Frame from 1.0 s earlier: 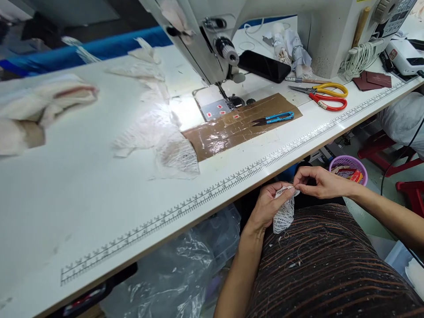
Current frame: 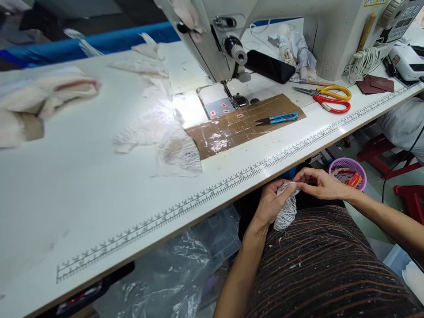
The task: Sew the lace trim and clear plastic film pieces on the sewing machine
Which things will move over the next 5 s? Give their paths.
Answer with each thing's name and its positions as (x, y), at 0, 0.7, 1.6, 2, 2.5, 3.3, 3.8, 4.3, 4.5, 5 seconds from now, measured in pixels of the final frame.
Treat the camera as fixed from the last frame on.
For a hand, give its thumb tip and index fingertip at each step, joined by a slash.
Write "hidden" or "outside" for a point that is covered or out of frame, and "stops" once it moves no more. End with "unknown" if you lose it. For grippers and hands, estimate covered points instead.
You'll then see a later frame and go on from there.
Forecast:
left hand: (300, 185)/(297, 186) (299, 187)/(292, 175) (298, 186)/(289, 174) (296, 185)/(288, 176) (296, 186)/(288, 177) (297, 187)/(287, 177) (296, 186)/(285, 177) (299, 188)/(288, 178) stops
right hand: (296, 185)/(294, 184) (294, 191)/(291, 176) (298, 182)/(293, 184) (298, 183)/(292, 184) (296, 188)/(296, 189) (295, 186)/(297, 187) (295, 189)/(296, 190) (297, 189)/(298, 190) (295, 188)/(299, 190) (293, 188)/(293, 188)

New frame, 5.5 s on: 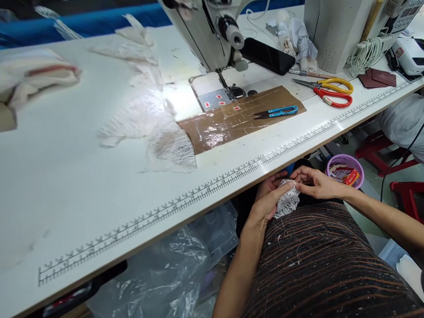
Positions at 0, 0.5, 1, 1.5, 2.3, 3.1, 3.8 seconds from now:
white lace trim piece: (288, 199) (297, 189) (301, 187) (304, 186) (189, 161) (163, 161) (162, 162)
blue thread snips: (278, 112) (278, 112) (278, 112) (278, 112) (270, 117) (201, 124) (229, 109)
left hand: (297, 182)/(287, 173) (301, 179)/(290, 169) (301, 176)/(291, 167) (312, 194)/(303, 180) (198, 126)/(206, 135) (175, 115)/(194, 133) (177, 116)/(190, 132)
right hand: (293, 186)/(291, 180) (301, 183)/(298, 174) (303, 182)/(300, 171) (305, 185)/(300, 173) (268, 116)/(267, 116) (188, 116)/(215, 141) (217, 101)/(234, 119)

